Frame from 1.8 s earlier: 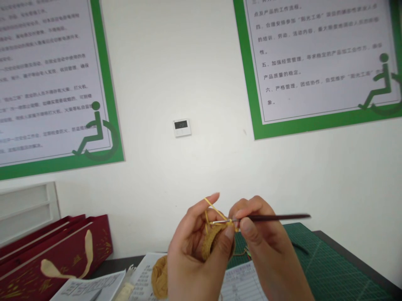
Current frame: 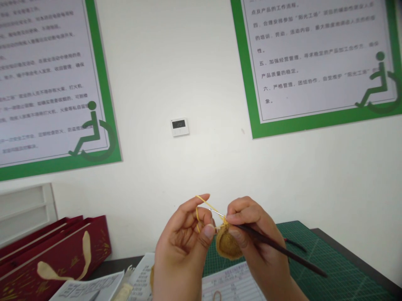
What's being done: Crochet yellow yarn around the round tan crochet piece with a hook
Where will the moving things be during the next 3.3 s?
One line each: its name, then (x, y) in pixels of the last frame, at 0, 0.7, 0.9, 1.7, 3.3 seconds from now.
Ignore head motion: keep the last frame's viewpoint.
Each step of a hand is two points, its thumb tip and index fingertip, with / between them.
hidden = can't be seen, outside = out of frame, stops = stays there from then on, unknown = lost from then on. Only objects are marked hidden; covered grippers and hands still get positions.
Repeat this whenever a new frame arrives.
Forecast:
dark-handled crochet hook: (269, 241) (269, 219) (267, 218) (249, 211) hidden
round tan crochet piece with yellow yarn: (229, 242) (238, 235) (240, 231) (230, 233) hidden
left hand: (217, 218)/(205, 198) (224, 222)/(216, 197) (234, 222)/(215, 195) (225, 218)/(210, 189) unknown
right hand: (231, 227)/(231, 227) (242, 215)/(239, 217) (239, 213)/(238, 214) (229, 208)/(229, 211) unknown

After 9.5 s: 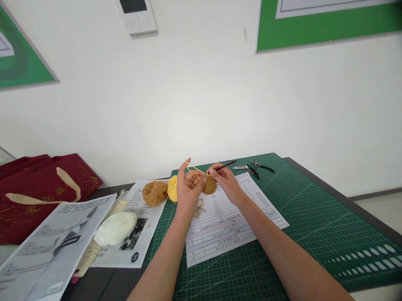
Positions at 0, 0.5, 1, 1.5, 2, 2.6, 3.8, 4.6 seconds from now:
dark-handled crochet hook: (222, 167) (224, 164) (224, 166) (224, 170) (221, 175) (220, 177) (230, 163) (226, 166)
round tan crochet piece with yellow yarn: (209, 185) (210, 184) (200, 181) (198, 182) (197, 183) (197, 184) (214, 178) (212, 184)
right hand: (207, 171)/(204, 165) (209, 169)/(207, 161) (208, 169)/(207, 161) (207, 172)/(206, 165) (204, 173)/(203, 167) (202, 174)/(201, 167) (215, 163)/(213, 157) (210, 169)/(208, 162)

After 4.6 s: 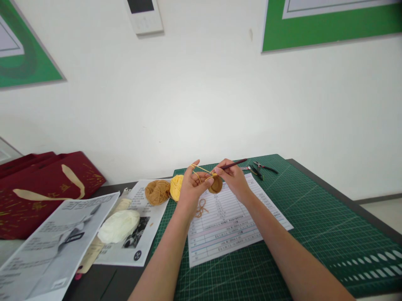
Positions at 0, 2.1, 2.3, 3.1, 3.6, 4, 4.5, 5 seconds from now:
dark-handled crochet hook: (230, 166) (228, 169) (228, 168) (230, 165) (230, 164) (233, 163) (249, 152) hidden
round tan crochet piece with yellow yarn: (215, 184) (211, 183) (210, 182) (207, 180) (205, 179) (205, 179) (199, 170) (176, 119)
right hand: (213, 169)/(211, 162) (211, 170)/(209, 164) (211, 170)/(208, 163) (217, 165)/(212, 163) (217, 164)/(216, 169) (220, 164)/(219, 167) (227, 154)/(223, 157) (245, 82)/(233, 85)

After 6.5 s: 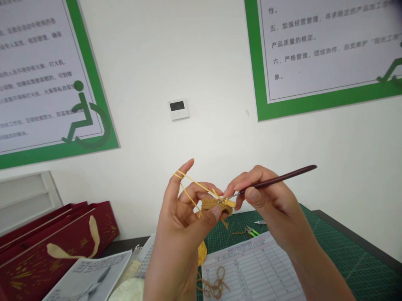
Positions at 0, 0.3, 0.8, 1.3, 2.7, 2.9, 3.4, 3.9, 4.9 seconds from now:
dark-handled crochet hook: (269, 182) (266, 183) (263, 182) (270, 181) (284, 181) (284, 180) (287, 183) (285, 183) (286, 241)
left hand: (224, 201)/(191, 162) (226, 206)/(197, 164) (226, 205)/(198, 167) (227, 204)/(195, 165) (223, 196)/(189, 164) (223, 196)/(188, 164) (226, 195)/(188, 164) (225, 197)/(189, 164) (223, 193)/(186, 166)
right hand: (246, 187)/(238, 193) (246, 188)/(239, 195) (244, 185)/(238, 192) (248, 184)/(242, 190) (257, 184)/(250, 188) (254, 185)/(248, 189) (255, 189)/(246, 194) (257, 187)/(249, 192) (244, 215)/(231, 213)

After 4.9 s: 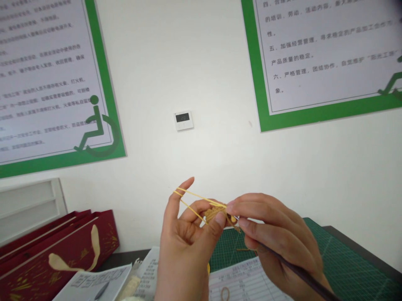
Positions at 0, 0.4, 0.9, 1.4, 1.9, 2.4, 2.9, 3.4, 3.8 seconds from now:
dark-handled crochet hook: (290, 264) (301, 251) (302, 256) (284, 264) (280, 262) (298, 252) (276, 262) (303, 246) (250, 199)
round tan crochet piece with yellow yarn: (219, 217) (219, 216) (223, 222) (220, 222) (219, 221) (221, 220) (227, 225) (224, 225) (227, 230)
left hand: (228, 209)/(191, 179) (224, 207)/(192, 177) (222, 209)/(191, 180) (227, 209)/(191, 177) (222, 202)/(191, 179) (229, 204)/(191, 175) (234, 207)/(192, 179) (229, 207)/(181, 174) (231, 210)/(194, 176)
right hand: (248, 234)/(236, 232) (251, 228)/(242, 225) (243, 229)/(234, 234) (248, 225)/(237, 225) (246, 227)/(234, 226) (250, 228)/(243, 226) (245, 224)/(241, 231) (263, 231)/(258, 226) (248, 193)/(249, 217)

